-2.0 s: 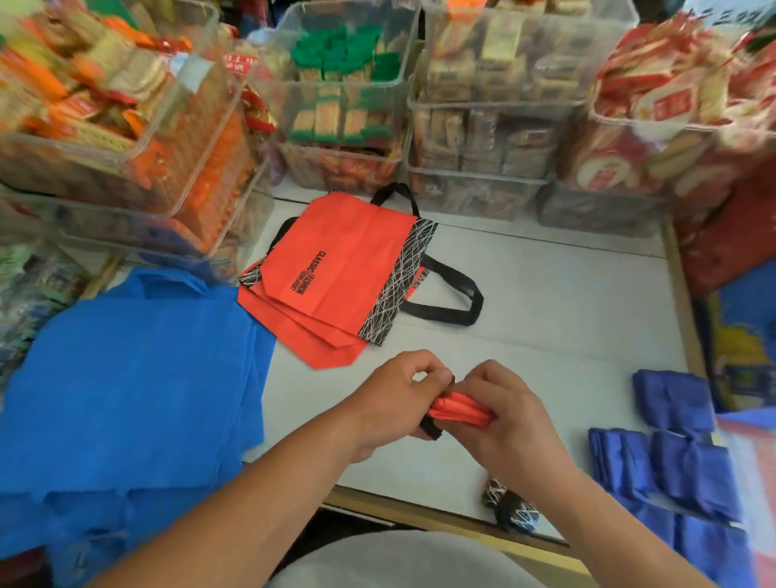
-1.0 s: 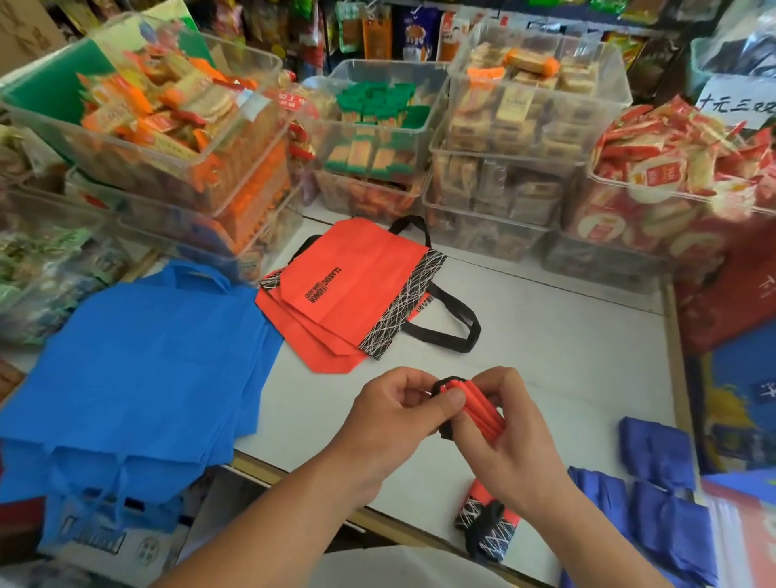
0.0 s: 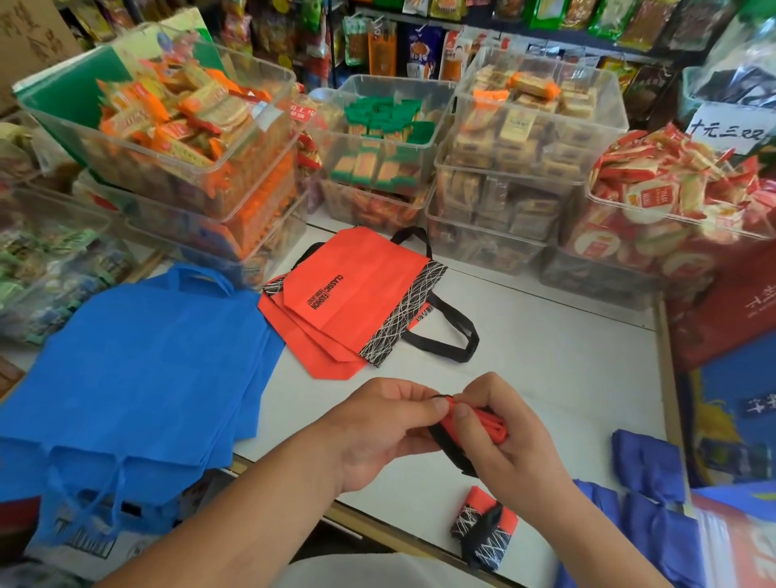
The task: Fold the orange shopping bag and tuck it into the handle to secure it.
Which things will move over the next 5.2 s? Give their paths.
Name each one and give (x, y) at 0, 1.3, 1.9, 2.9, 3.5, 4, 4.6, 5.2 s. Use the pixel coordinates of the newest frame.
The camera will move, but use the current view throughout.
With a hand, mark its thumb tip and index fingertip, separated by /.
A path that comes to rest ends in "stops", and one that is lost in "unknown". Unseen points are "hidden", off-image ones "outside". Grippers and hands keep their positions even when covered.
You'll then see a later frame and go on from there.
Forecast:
orange shopping bag with black handles: (470, 427) (470, 452) (475, 443) (436, 511) stops
orange shopping bag with black handles: (361, 292) (361, 292) (361, 292) (361, 292) (361, 292) (356, 288) (350, 283) (337, 361)
left hand: (446, 410)/(451, 411) (460, 404)/(462, 402) (462, 434)/(465, 414) (440, 512)/(431, 490) (339, 429)/(333, 422) (346, 351)/(356, 323) (356, 328)/(351, 334) (333, 420)/(332, 422)
right hand: (458, 409)/(460, 420) (477, 389)/(479, 405) (477, 414)/(477, 410) (480, 519)/(488, 499) (397, 411)/(389, 418) (373, 348)/(367, 350) (381, 322)/(385, 317) (403, 370)/(408, 352)

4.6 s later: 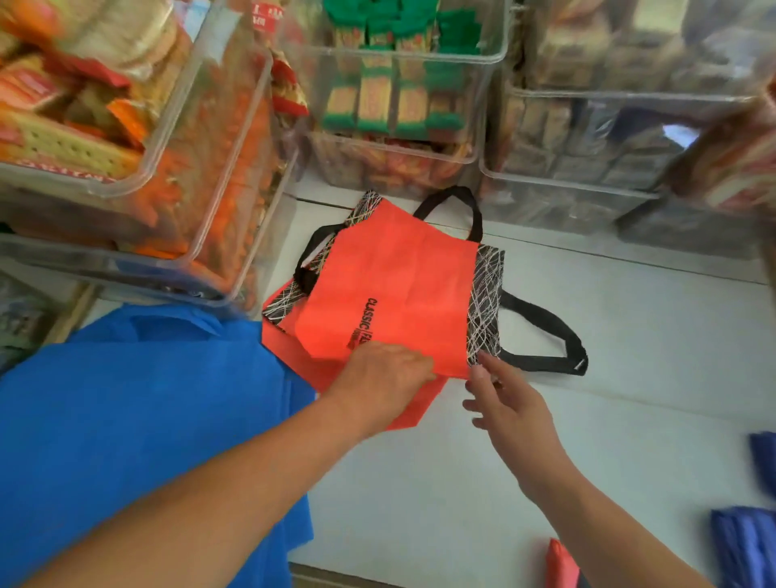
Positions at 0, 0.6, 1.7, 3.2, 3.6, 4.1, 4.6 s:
orange shopping bag with black handles: (398, 297) (426, 450) (487, 414) (471, 423) (471, 422) (476, 415) (457, 417)
left hand: (429, 372)/(418, 376) (440, 533)/(438, 532) (401, 445)/(421, 386) (391, 462)/(396, 437) (392, 429)/(387, 434) (395, 432)/(416, 401) (399, 433)/(424, 398)
right hand: (475, 369)/(473, 353) (530, 444)/(520, 406) (565, 399)/(571, 408) (483, 463)/(475, 423) (529, 471)/(515, 437) (539, 394)/(552, 379) (476, 398)/(516, 369)

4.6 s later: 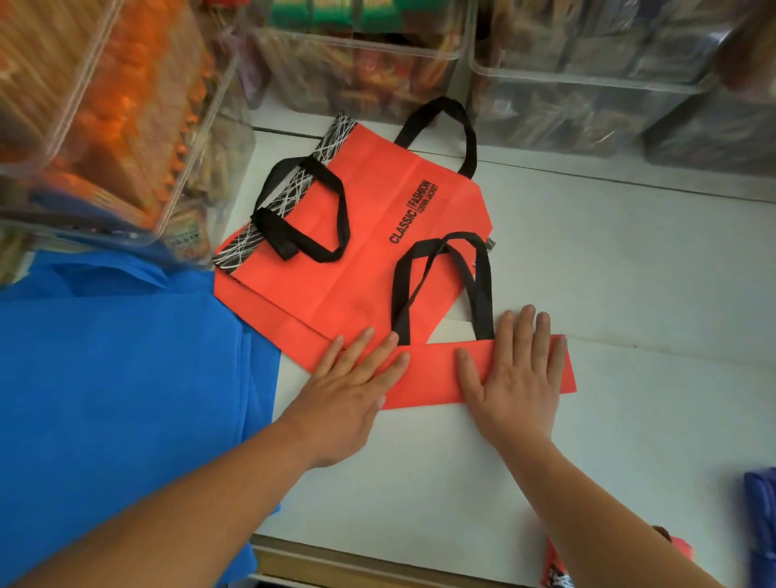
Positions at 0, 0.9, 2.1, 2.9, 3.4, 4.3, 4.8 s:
orange shopping bag with black handles: (443, 373) (434, 411) (543, 372) (485, 425) (486, 416) (476, 397) (469, 408)
left hand: (377, 394)/(405, 353) (378, 408)/(362, 415) (512, 422)/(521, 378) (440, 482)/(471, 437) (489, 407)/(461, 394) (473, 405)/(486, 369) (412, 440)/(422, 436)
right hand: (467, 353)/(515, 318) (424, 419)/(434, 387) (586, 365)/(594, 369) (507, 365)/(518, 376) (552, 394)/(519, 389) (486, 387)/(480, 359) (464, 393)/(458, 362)

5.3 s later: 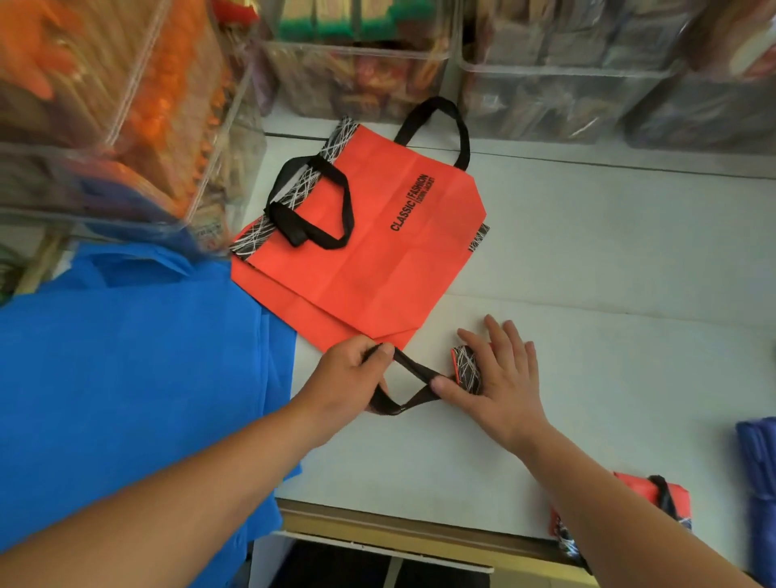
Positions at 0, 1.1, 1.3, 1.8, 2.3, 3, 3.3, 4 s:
orange shopping bag with black handles: (475, 367) (468, 363) (463, 362) (465, 361) (459, 362) (456, 361) (452, 368) (468, 367)
left hand: (387, 345)/(389, 364) (368, 408)/(370, 393) (398, 385)/(385, 380) (385, 351)/(379, 363) (371, 392)/(370, 399) (384, 350)/(383, 366) (393, 363)/(382, 379) (398, 356)/(385, 375)
right hand: (442, 375)/(460, 333) (430, 368)/(456, 335) (432, 366)/(453, 336) (417, 372)/(452, 329) (416, 373)/(448, 330) (403, 380)/(443, 333) (426, 380)/(441, 340) (450, 364)/(506, 333)

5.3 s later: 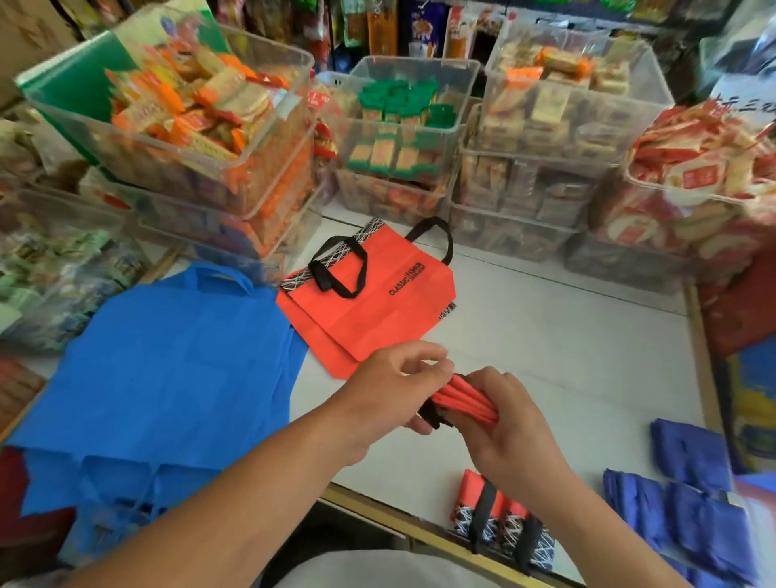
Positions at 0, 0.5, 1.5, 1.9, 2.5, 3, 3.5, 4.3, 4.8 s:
orange shopping bag with black handles: (462, 400) (477, 400) (472, 412) (483, 406) (475, 423) (521, 448) (533, 462) (542, 460) (542, 460)
left hand: (449, 359)/(457, 367) (464, 385)/(453, 395) (447, 388)/(446, 398) (462, 363)/(465, 352) (459, 411)/(470, 395) (520, 442)/(516, 438) (489, 445)/(482, 434) (369, 337)/(365, 330) (377, 359)/(371, 345)
right hand: (453, 414)/(461, 398) (458, 411)/(479, 388) (457, 412)/(463, 408) (495, 347)/(489, 364) (470, 393)/(476, 375) (585, 491)/(578, 489) (558, 455)/(549, 457) (430, 387)/(453, 369) (413, 379)/(414, 376)

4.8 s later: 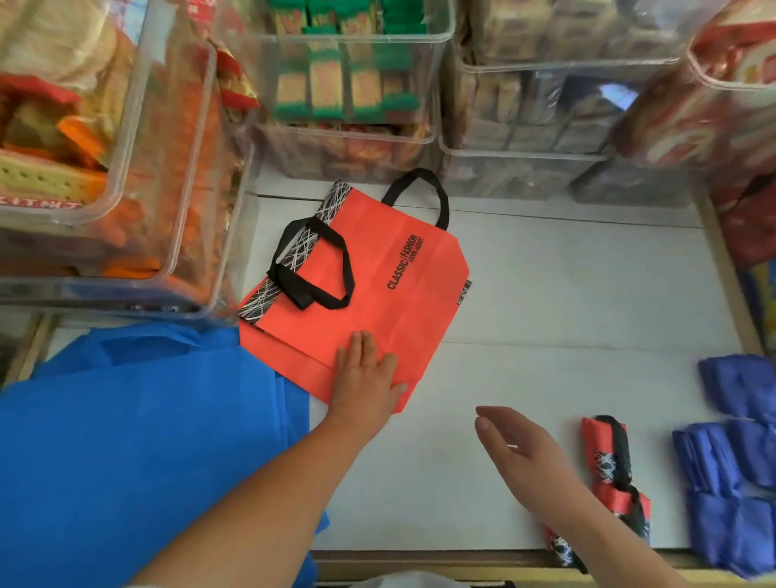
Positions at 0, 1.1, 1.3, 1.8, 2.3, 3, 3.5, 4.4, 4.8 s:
orange shopping bag with black handles: (366, 281) (447, 406) (445, 407) (453, 425) (430, 386) (421, 387) (424, 387) (428, 385) (447, 383)
left hand: (402, 380)/(386, 361) (372, 439)/(368, 447) (411, 426)/(414, 403) (383, 375)/(396, 375) (379, 308)/(365, 295) (387, 422)/(391, 366) (362, 439)/(363, 411) (374, 410)/(387, 375) (402, 449)/(405, 407)
right hand: (481, 422)/(474, 410) (532, 449)/(534, 444) (533, 450)/(532, 442) (556, 456)/(543, 419) (481, 356)/(508, 350) (459, 376)/(461, 338) (447, 446)/(439, 395) (482, 351)/(494, 344) (485, 326)/(492, 304)

